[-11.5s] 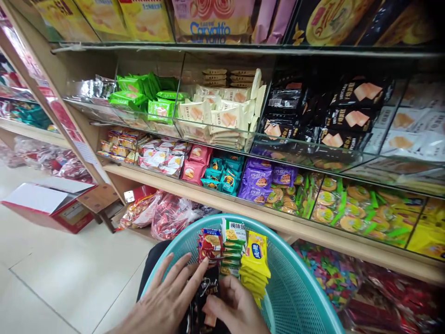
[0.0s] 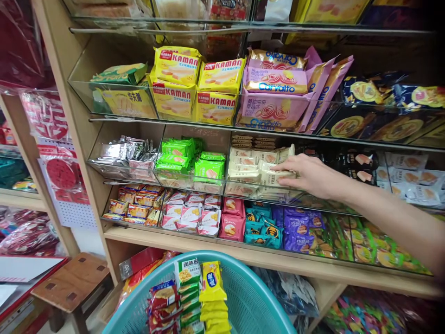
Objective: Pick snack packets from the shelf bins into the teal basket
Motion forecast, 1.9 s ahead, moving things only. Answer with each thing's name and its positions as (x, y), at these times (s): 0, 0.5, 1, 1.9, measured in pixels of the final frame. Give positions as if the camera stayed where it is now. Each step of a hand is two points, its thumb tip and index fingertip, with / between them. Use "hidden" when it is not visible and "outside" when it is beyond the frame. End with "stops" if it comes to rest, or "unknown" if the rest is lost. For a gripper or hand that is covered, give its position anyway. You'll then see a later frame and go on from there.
cream snack packet: (274, 174) (295, 162) outside outside
right hand: (277, 178)/(271, 169) (295, 175)/(293, 166) outside outside

